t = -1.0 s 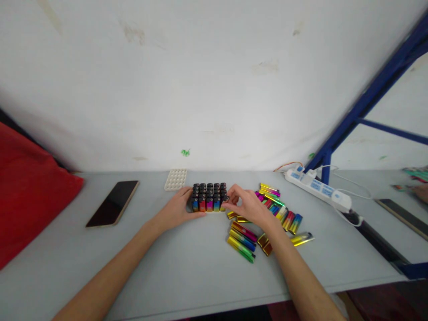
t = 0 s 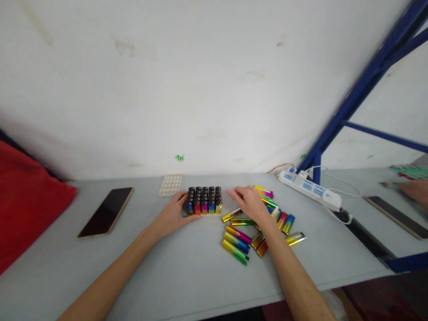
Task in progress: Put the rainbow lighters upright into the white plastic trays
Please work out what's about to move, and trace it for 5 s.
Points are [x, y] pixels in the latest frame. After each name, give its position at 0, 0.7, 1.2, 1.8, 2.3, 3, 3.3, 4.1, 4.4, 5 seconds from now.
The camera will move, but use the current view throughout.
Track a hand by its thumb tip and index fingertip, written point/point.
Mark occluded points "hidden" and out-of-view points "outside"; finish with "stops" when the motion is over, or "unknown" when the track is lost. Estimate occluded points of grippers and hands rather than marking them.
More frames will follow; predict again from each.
white tray full of lighters: [205, 202] [213, 179] stops
white plastic tray: [171, 185] [171, 185] [170, 204] [208, 204] [215, 205] [219, 208] [220, 209] [213, 208] stops
silver-gold lighter: [219, 207] [226, 180] stops
silver-gold lighter: [231, 215] [231, 215] [231, 215] [228, 214] [242, 192] [236, 193] [237, 195] [230, 194] [217, 199] [209, 199]
left hand: [200, 214]/[196, 197] [208, 189]/[201, 179] [168, 222]/[166, 211] [195, 214]/[200, 199] [203, 215]/[206, 196] [210, 220]/[207, 204] [211, 222]/[208, 205] stops
right hand: [224, 190]/[234, 203] [262, 172]/[254, 169] [265, 171]/[254, 168] [231, 216]/[232, 212] [230, 186]/[237, 191] [232, 174]/[234, 196] [232, 182]/[237, 200] [225, 181]/[226, 196] [213, 193]/[218, 193] [206, 202]/[205, 198]

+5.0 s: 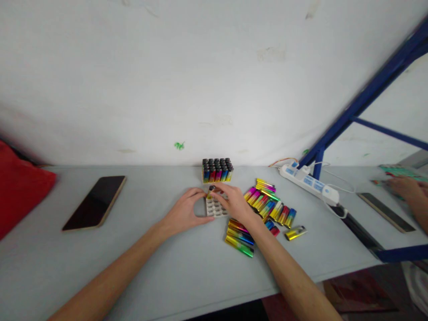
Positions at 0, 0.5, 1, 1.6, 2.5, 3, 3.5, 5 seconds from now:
green-gold lighter: [239, 246] [239, 246] [239, 246] [238, 188] [231, 194] [231, 193] [228, 192] [207, 190]
right hand: [207, 194]/[205, 191] [245, 218]/[242, 217] [250, 249]/[243, 243] [230, 170]/[232, 173] [226, 177]/[231, 199] [224, 178]/[229, 200] [226, 177]/[219, 192] [258, 189]/[258, 190]

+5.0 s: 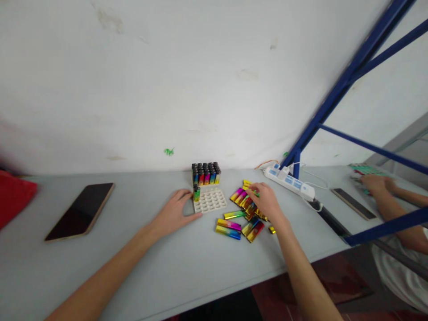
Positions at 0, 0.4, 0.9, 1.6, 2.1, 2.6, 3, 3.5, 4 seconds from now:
pink-gold lighter: [236, 194] [235, 195] [223, 173] [212, 192] [209, 191] [202, 197] [198, 199] stops
right hand: [246, 190]/[246, 191] [238, 194]/[231, 195] [219, 169]/[219, 172] [202, 192]/[210, 204] [201, 190]/[205, 199] [197, 198]/[200, 203] [192, 203]/[198, 203] [252, 185]/[249, 181] [243, 187]/[242, 185]

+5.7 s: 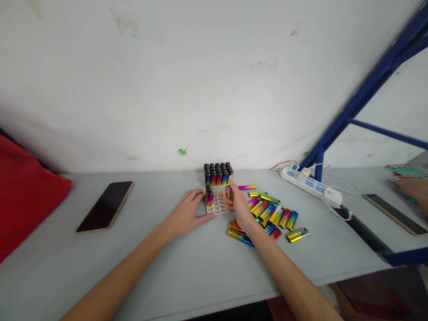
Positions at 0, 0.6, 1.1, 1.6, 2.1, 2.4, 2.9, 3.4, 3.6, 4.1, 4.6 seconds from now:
orange-gold lighter: hidden [224, 199] [211, 203] stops
green-gold lighter: [257, 194] [257, 194] [257, 194] [257, 194] [256, 195] [258, 192] [260, 183] [236, 181] [230, 183] [236, 192] [235, 194]

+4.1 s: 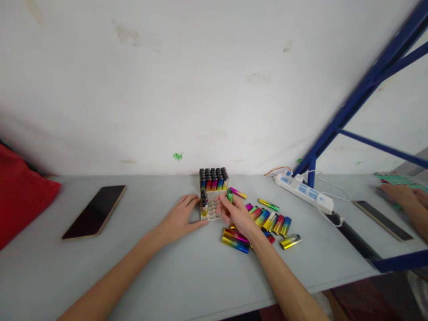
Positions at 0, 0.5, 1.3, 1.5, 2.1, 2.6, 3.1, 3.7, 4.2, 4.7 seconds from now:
green-gold lighter: [230, 197] [230, 199] [224, 203] [223, 204] [208, 212] [207, 211] [204, 211] [200, 215] stops
pink-gold lighter: [237, 193] [237, 193] [237, 193] [237, 193] [237, 193] [237, 193] [237, 193] [238, 187] [227, 196] [227, 200]
right hand: [217, 194]/[218, 203] [227, 182]/[230, 206] [220, 188]/[219, 205] [220, 191]/[215, 203] [207, 208]/[212, 214] [204, 212]/[208, 215] [219, 196]/[223, 203] [233, 188]/[231, 186] [217, 190]/[224, 204] [216, 196]/[224, 207]

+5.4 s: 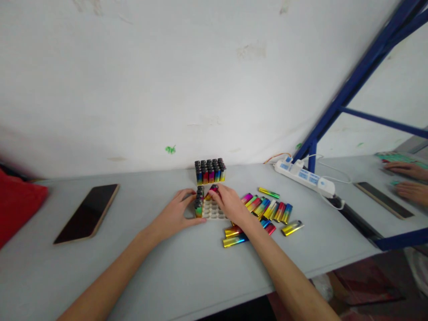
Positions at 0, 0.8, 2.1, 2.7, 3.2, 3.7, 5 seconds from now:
green-gold lighter: [269, 193] [268, 192] [228, 189] [217, 195] [208, 196] stops
blue-gold lighter: [287, 213] [287, 213] [287, 213] [287, 213] [287, 213] [287, 213] [291, 199]
right hand: [207, 191]/[210, 197] [266, 192]/[264, 190] [216, 182]/[226, 197] [210, 193]/[217, 201] [203, 199]/[207, 201] [203, 199]/[212, 201] [280, 200]/[287, 187]

